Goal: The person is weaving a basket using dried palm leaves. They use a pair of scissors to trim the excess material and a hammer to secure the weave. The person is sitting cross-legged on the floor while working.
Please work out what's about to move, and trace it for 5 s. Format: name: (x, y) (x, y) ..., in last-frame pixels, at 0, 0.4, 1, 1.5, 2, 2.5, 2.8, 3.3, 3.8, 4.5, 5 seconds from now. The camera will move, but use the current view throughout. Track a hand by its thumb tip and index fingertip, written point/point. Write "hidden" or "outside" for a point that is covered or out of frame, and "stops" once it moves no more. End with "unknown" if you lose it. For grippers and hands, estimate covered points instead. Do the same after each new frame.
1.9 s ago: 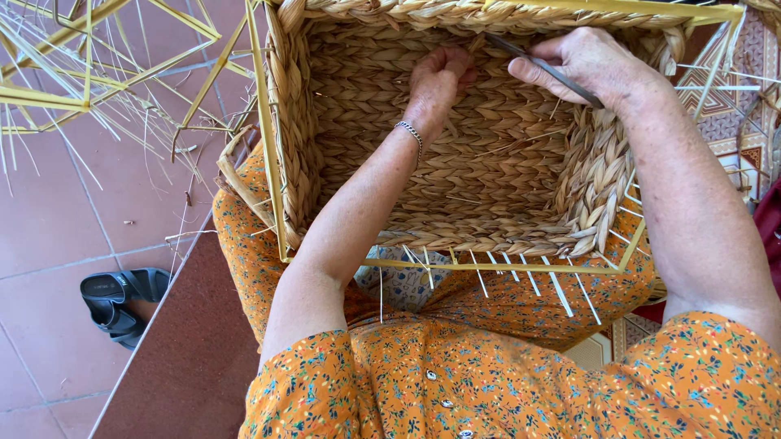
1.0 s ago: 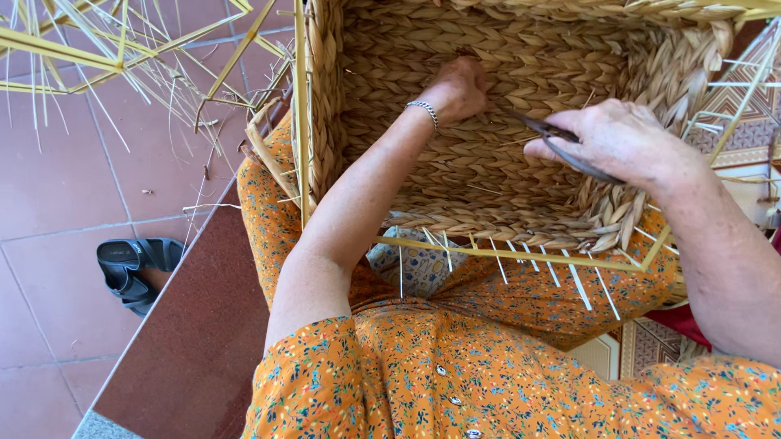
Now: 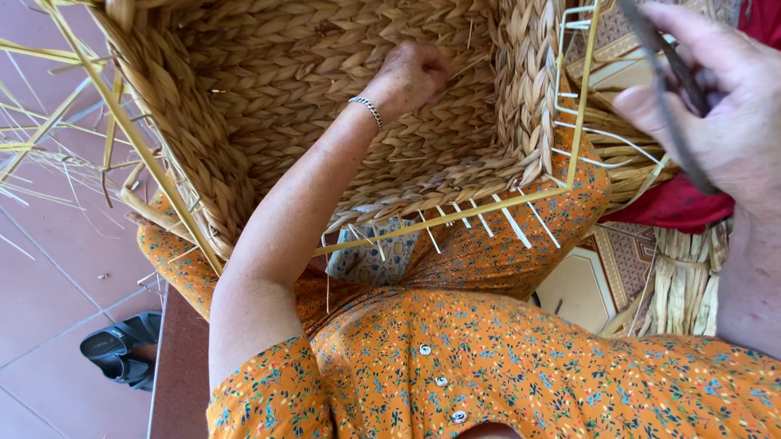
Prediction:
woven rectangular basket with yellow frame: (342, 98) (342, 118) (338, 124) (341, 125) (339, 128) (341, 126) (340, 126) (342, 119) (340, 115) (342, 112) (353, 99)
large dark metal scissors: (671, 79) (571, 118) (552, 99) (555, 100) (546, 102) (542, 103) (539, 105) (546, 68) (548, 63) (536, 48) (509, 17)
left hand: (441, 76)/(448, 74) (509, 128)/(503, 126) (505, 110)/(503, 114) (494, 110)/(495, 112) (514, 133)/(507, 131) (503, 117)/(502, 119) (492, 123)/(492, 119) (509, 90)/(507, 88) (516, 84)/(509, 83) (493, 91)/(489, 99) outside
right hand: (607, 105)/(659, 26) (576, 139)/(580, 109) (563, 111)/(566, 89) (559, 115)/(567, 105) (564, 104)/(565, 86) (551, 113)/(557, 102) (557, 113)/(562, 107) (571, 74)/(572, 57) (571, 65)/(574, 48) (540, 55)/(555, 44) unknown

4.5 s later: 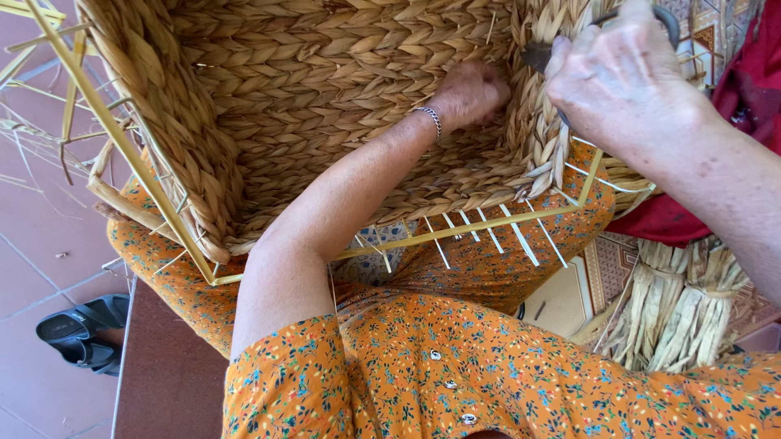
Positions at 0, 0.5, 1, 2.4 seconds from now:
woven rectangular basket with yellow frame: (342, 100) (356, 88) (367, 84) (370, 95)
large dark metal scissors: (561, 59) (538, 22) outside outside
left hand: (504, 93)/(499, 100) outside outside outside

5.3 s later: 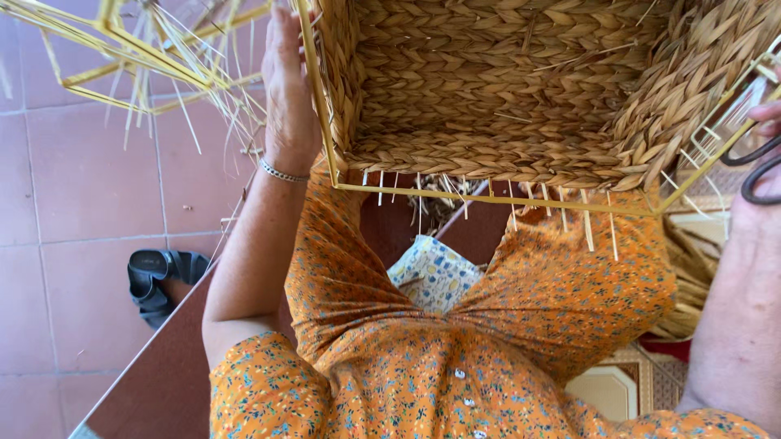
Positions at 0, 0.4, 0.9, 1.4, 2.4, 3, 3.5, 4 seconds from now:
woven rectangular basket with yellow frame: (512, 73) (556, 36) (545, 111) (521, 138) (498, 144) (526, 130) (505, 126) (502, 121)
large dark metal scissors: (757, 165) outside (741, 242) (780, 249) (671, 256) (742, 245) (691, 197) (525, 161)
left hand: (275, 23)/(315, 12) (245, 112)/(280, 86) (216, 138)/(279, 82) (232, 138)/(274, 102) (305, 131)/(327, 119) (341, 129)/(340, 103) (389, 156)/(376, 132) (421, 160)/(413, 150)
right hand: outside outside (747, 241)/(701, 222) outside/(733, 217) (640, 252)/(648, 253) (703, 240)/(712, 227) (619, 250)/(650, 188) (503, 199)/(500, 135)

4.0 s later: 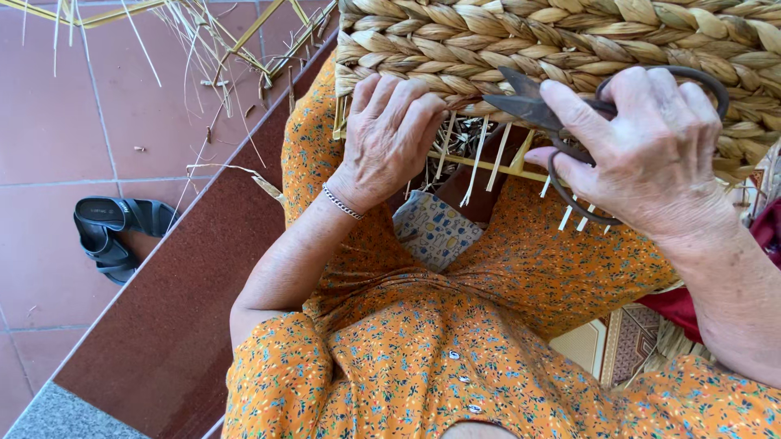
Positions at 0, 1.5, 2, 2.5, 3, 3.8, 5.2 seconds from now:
woven rectangular basket with yellow frame: (549, 73) (555, 82) (535, 103) (551, 107) (543, 97) (574, 109) (518, 78)
large dark metal scissors: (567, 122) (766, 137) (750, 173) (716, 211) (682, 219) (646, 201) (681, 113)
left hand: (445, 113)/(440, 101) (410, 16)/outside outside (599, 140)/(628, 126) (626, 142)/(644, 134) (674, 109)/(720, 115) (389, 45)/(375, 2)
right hand: (532, 163)/(546, 90) (713, 144)/outside (760, 131)/(749, 141) (667, 216)/(744, 190) (643, 236)/(709, 197) (612, 216)/(672, 171) (705, 86)/(679, 77)

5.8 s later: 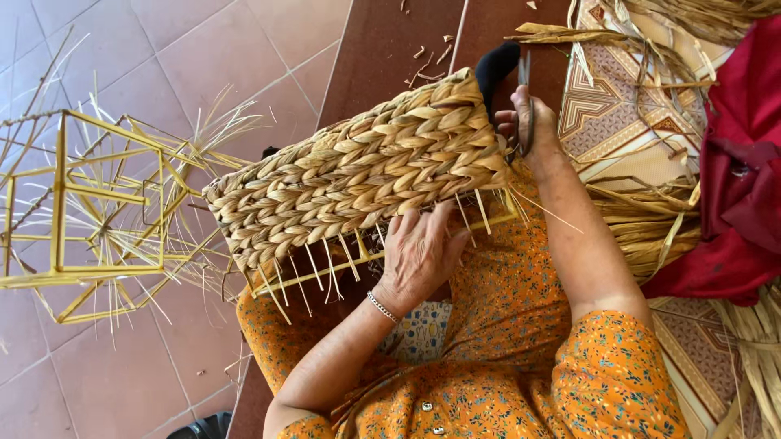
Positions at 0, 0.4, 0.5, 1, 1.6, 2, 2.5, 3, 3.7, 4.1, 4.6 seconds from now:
woven rectangular basket with yellow frame: (360, 177) (347, 150) (347, 150) (362, 155) (351, 180) (318, 193) (301, 178) (292, 179) (295, 168) (292, 169) (291, 186)
large dark metal scissors: (525, 98) (522, 105) (520, 96) (470, 128) (448, 177) (389, 170) (370, 151) (366, 147) (294, 174) (288, 182) (289, 149)
left hand: (464, 234)/(445, 203) (417, 170)/(418, 175) (373, 126)/(371, 126) (213, 187)/(237, 191) (218, 214)/(231, 208) (214, 247)/(224, 238) (186, 262)/(181, 252) (228, 202)/(218, 182) (233, 173)/(224, 176) (234, 168)/(223, 173) unknown
right hand: (523, 81)/(509, 93) (517, 86)/(508, 97) (513, 88)/(505, 100) (447, 140)/(459, 110) (426, 192)/(445, 154) (375, 191)/(386, 162) (350, 170)/(360, 140) (358, 173)/(355, 131) (302, 202)/(288, 159) (299, 210)/(278, 162) (301, 180)/(277, 134)

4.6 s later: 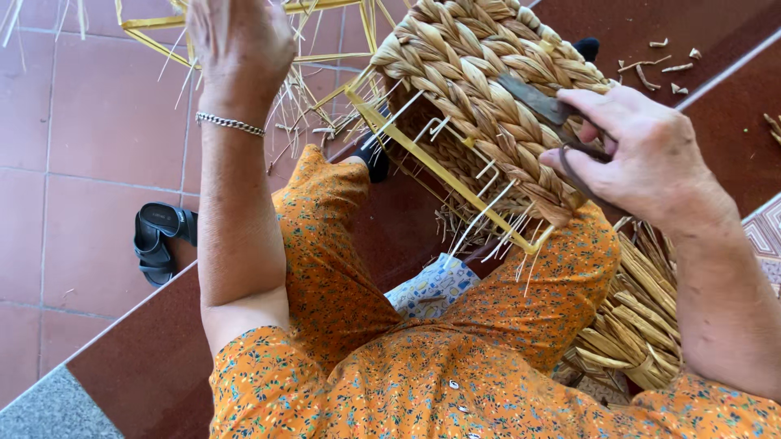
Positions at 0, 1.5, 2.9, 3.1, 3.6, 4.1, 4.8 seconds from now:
woven rectangular basket with yellow frame: (482, 116) (482, 116) (482, 116) (482, 116) (476, 132) (478, 125) (484, 125)
large dark metal scissors: (561, 122) (599, 110) (624, 200) (639, 191) (624, 182) (599, 159) (604, 153)
right hand: (540, 161)/(564, 93) (566, 148)/(596, 81) (586, 225)/(626, 173) (602, 216)/(648, 166) (594, 218)/(641, 165) (572, 198)/(612, 141) (575, 190)/(616, 133)

